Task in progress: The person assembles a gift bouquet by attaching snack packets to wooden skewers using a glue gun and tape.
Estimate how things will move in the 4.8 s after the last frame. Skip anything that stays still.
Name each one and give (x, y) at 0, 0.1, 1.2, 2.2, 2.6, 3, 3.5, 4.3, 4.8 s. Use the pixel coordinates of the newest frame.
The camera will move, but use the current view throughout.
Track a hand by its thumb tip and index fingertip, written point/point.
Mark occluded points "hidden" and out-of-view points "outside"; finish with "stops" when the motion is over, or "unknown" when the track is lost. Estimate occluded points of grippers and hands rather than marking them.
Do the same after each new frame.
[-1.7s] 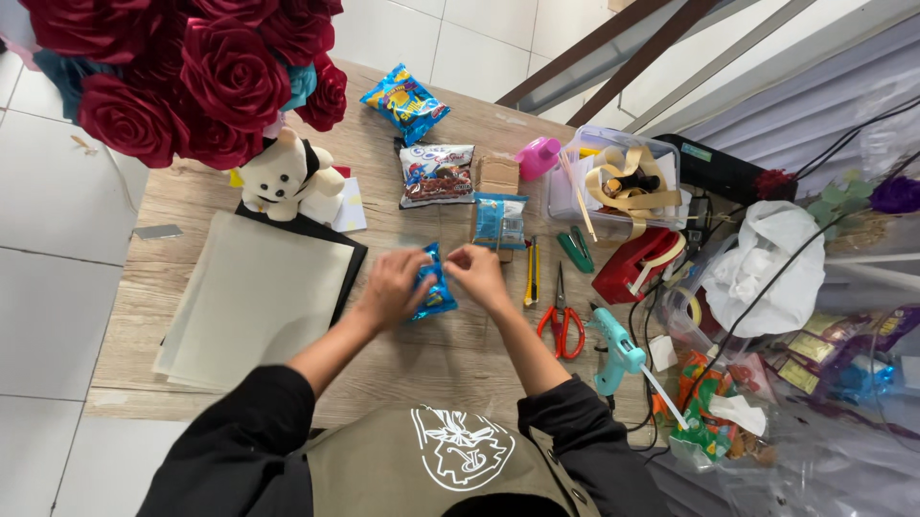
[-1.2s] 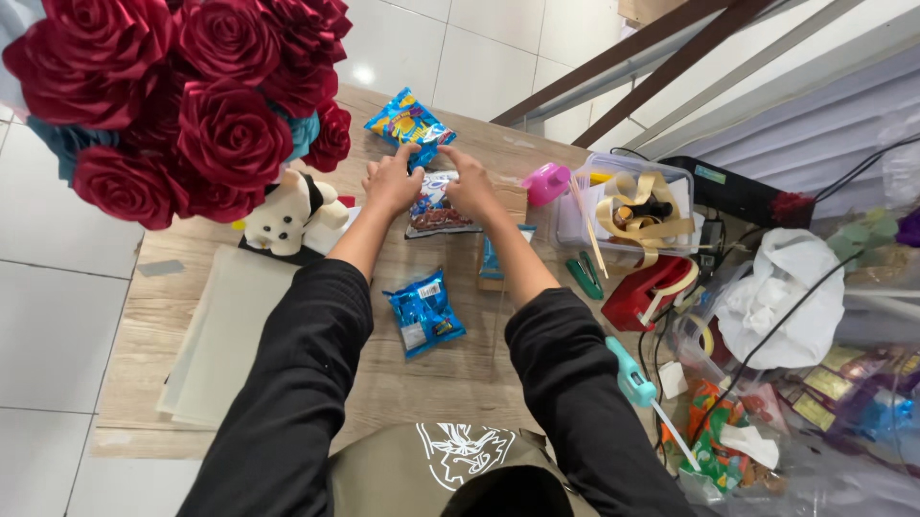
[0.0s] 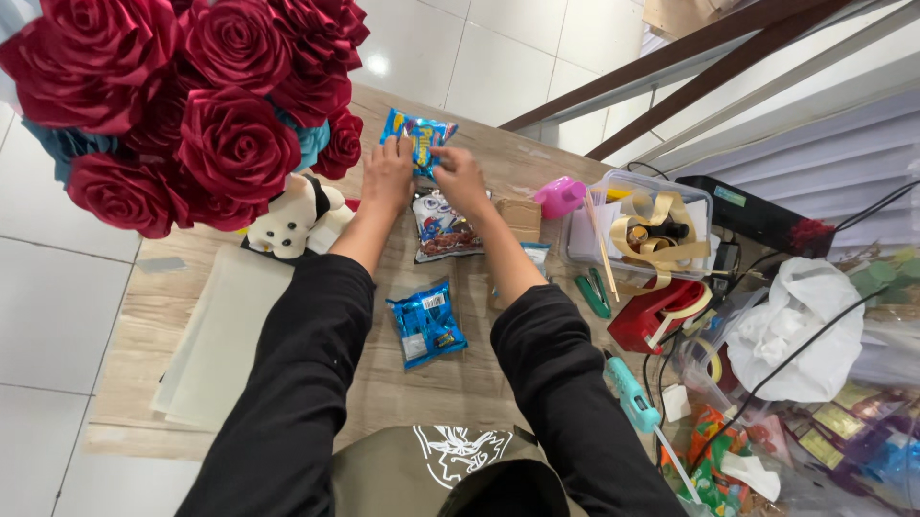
blue snack packet: (427, 325) (427, 325) (427, 325) (384, 331) (405, 355) (410, 340) (383, 317) (387, 322) (398, 344)
blue snack packet: (418, 141) (427, 145) (484, 371) (453, 330) (455, 318) (460, 314) (460, 314) (460, 314) (461, 300)
left hand: (407, 178)/(406, 142) (425, 195)/(415, 143) (482, 373)/(473, 350) (410, 362)/(428, 334) (405, 348)/(404, 333) (397, 349)/(380, 328) (397, 368)/(396, 333) (404, 364)/(399, 325) (458, 343)/(469, 299)
right hand: (434, 169)/(429, 148) (428, 163)/(433, 148) (483, 372)/(489, 365) (434, 360)/(442, 329) (450, 354)/(451, 319) (424, 372)/(439, 347) (398, 360)/(396, 331) (498, 346)/(501, 329) (614, 306)/(620, 308)

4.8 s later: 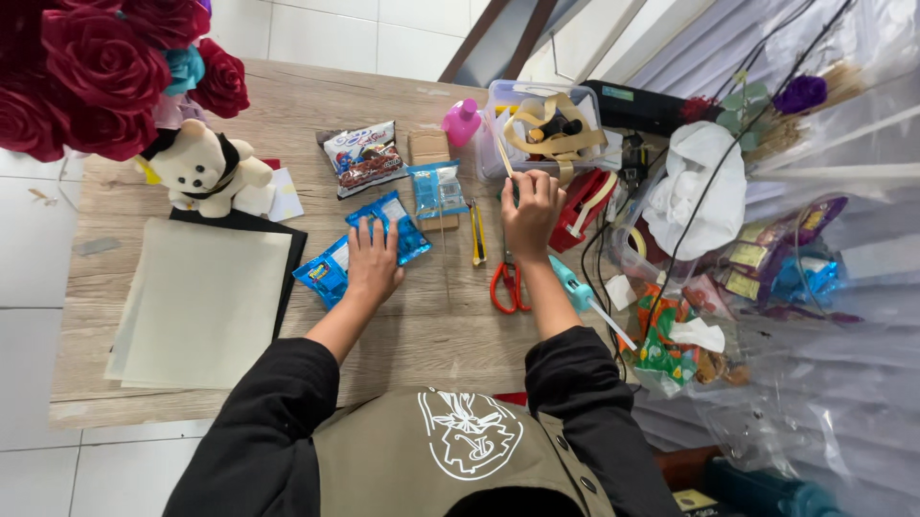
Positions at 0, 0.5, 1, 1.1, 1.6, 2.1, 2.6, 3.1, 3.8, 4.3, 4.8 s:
blue snack packet: (390, 228) (337, 152) (297, 144) stops
wooden skewer: hidden (510, 161) (581, 187) (564, 229) (539, 306) stops
teal glue gun: (572, 286) (572, 286) (572, 286) (572, 286) (572, 286) (572, 291) (617, 328) (619, 329) (616, 327) (623, 326) (623, 328)
left hand: (397, 270)/(393, 220) (330, 207)/(327, 159) (464, 222)/(466, 191) (517, 249)/(525, 213) (545, 304)/(555, 304) (536, 307)/(545, 309) (539, 304)/(547, 305) (541, 303)/(550, 305) (543, 306)/(552, 310) stops
right hand: (509, 181)/(513, 180) (524, 179)/(524, 183) (640, 204)/(641, 198) (634, 220)/(635, 214) (582, 338)/(580, 350) (556, 303)/(572, 294) (596, 336)/(599, 335) (608, 337)/(611, 339) stops

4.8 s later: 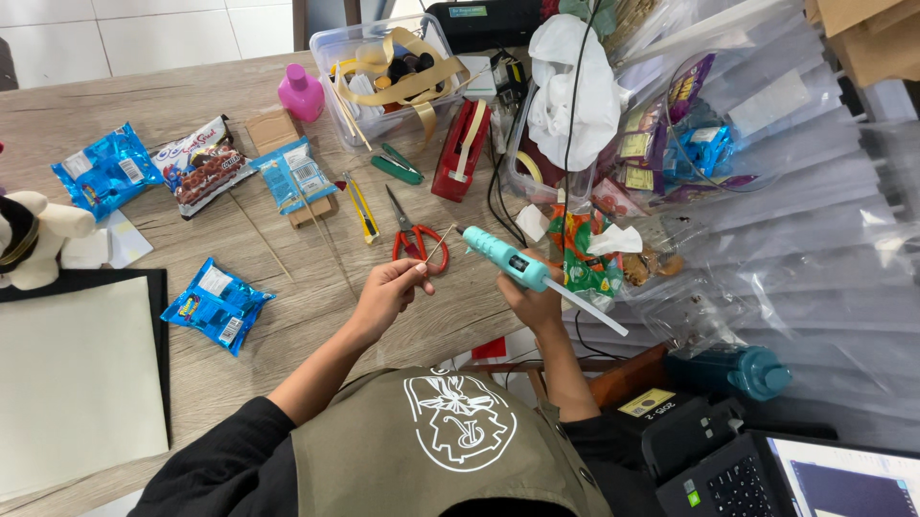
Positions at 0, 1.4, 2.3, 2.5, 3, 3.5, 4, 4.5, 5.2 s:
blue snack packet: (217, 304) (217, 304) (217, 304) (217, 304) (217, 304) (217, 304) (194, 308) (156, 273) (156, 273)
wooden skewer: (417, 269) (420, 271) (419, 274) (409, 276) (399, 293) (338, 313) (272, 332) (252, 311) (248, 305)
teal glue gun: (509, 260) (510, 265) (520, 260) (509, 254) (486, 244) stops
left hand: (423, 267)/(436, 268) (425, 269)/(438, 271) (422, 272)/(435, 272) (411, 277)/(429, 265) (402, 285)/(407, 268) (340, 304)/(334, 290) (229, 347)/(199, 331) (241, 334)/(186, 297) (241, 324)/(186, 285)
right hand: (502, 271)/(510, 277) (500, 274)/(507, 282) (503, 272)/(506, 277) (494, 272)/(491, 267) (464, 268)/(504, 248) (344, 321)/(340, 309) (274, 337)/(272, 332) (262, 322)/(260, 316) (256, 316)/(252, 311)

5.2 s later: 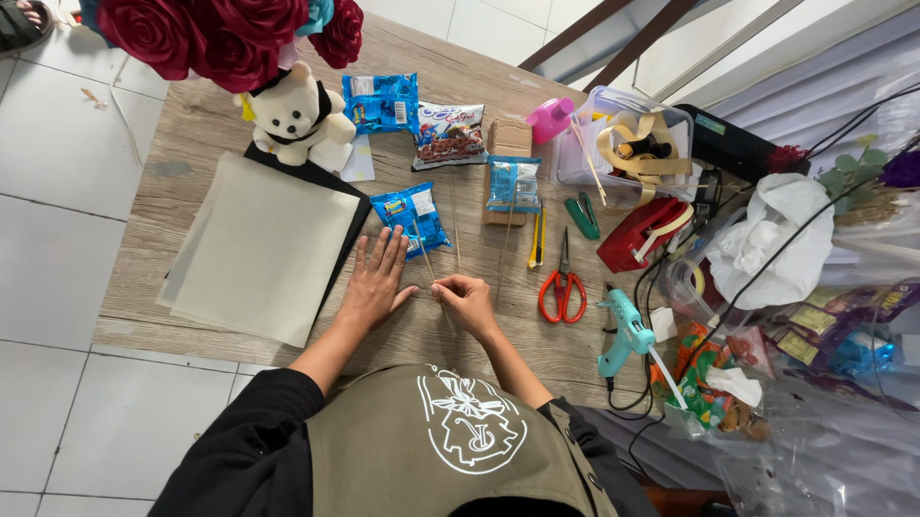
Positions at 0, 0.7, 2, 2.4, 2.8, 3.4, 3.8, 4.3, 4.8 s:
wooden skewer: (433, 276) (433, 274) (431, 271) (430, 270) (431, 271) (427, 260) (424, 249) (423, 249) (433, 261)
left hand: (421, 288)/(408, 238) (420, 288)/(408, 237) (428, 291)/(425, 249) (428, 292)/(424, 249) (428, 292)/(425, 250) (418, 268)/(405, 222) (406, 252)/(404, 216) (408, 253)/(405, 216) (411, 254)/(413, 216)
right hand: (435, 288)/(433, 282) (434, 286)/(433, 281) (432, 284)/(430, 281) (431, 284)/(430, 280) (431, 283)/(430, 280) (426, 264)/(424, 238) (427, 266)/(416, 241) (428, 265)/(416, 241) (434, 272)/(435, 241)

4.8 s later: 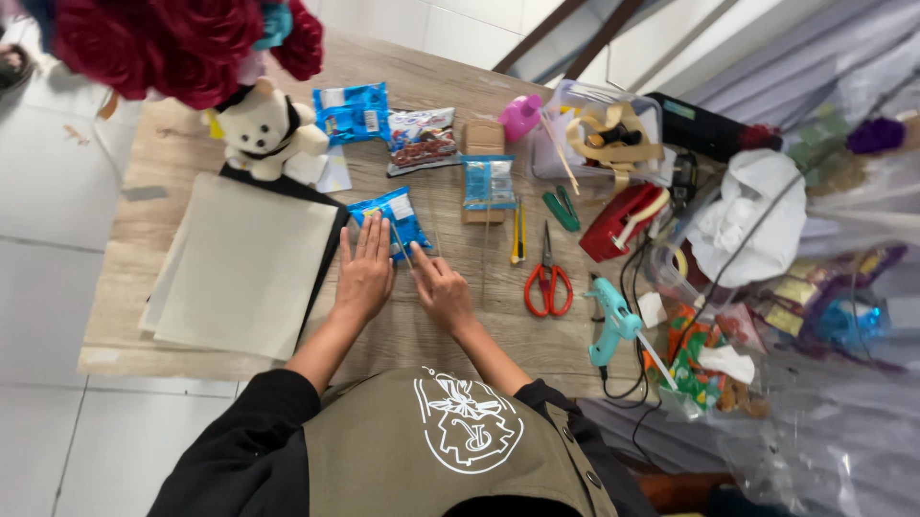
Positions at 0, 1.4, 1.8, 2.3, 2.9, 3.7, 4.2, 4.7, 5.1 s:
wooden skewer: (410, 263) (443, 263) stops
small piece of tape: hidden hidden hidden (625, 246) (628, 247) (566, 252) (501, 213) (510, 198) (508, 169)
left hand: (390, 259)/(388, 221) (594, 254)/(629, 236) (593, 252)/(628, 235) (586, 253)/(629, 243) (602, 253)/(639, 245) (569, 248)/(561, 249) (499, 202)/(494, 206) (499, 191)/(487, 147) (494, 198)/(482, 154)
right hand: (414, 275)/(412, 244) (626, 243)/(623, 246) (610, 252)/(611, 251) (610, 258)/(610, 257) (617, 259)/(613, 261) (567, 258)/(564, 255) (504, 219)/(503, 209) (514, 200)/(514, 200) (503, 176)/(522, 162)

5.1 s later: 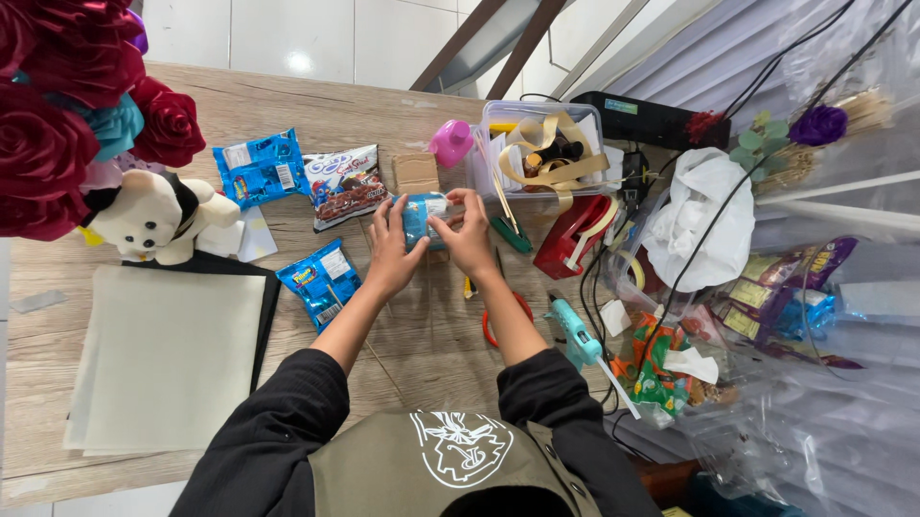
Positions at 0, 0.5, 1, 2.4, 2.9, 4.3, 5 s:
left hand: (426, 241)/(406, 196) (426, 237)/(405, 194) (426, 238)/(407, 195) (422, 219)/(411, 217) (420, 218)/(410, 221) (421, 220)/(410, 220) (450, 252)/(447, 219)
right hand: (431, 218)/(450, 199) (427, 216)/(447, 193) (428, 216)/(447, 194) (431, 221)/(432, 217) (429, 219)/(431, 218) (432, 226)/(441, 222) (482, 277)/(485, 271)

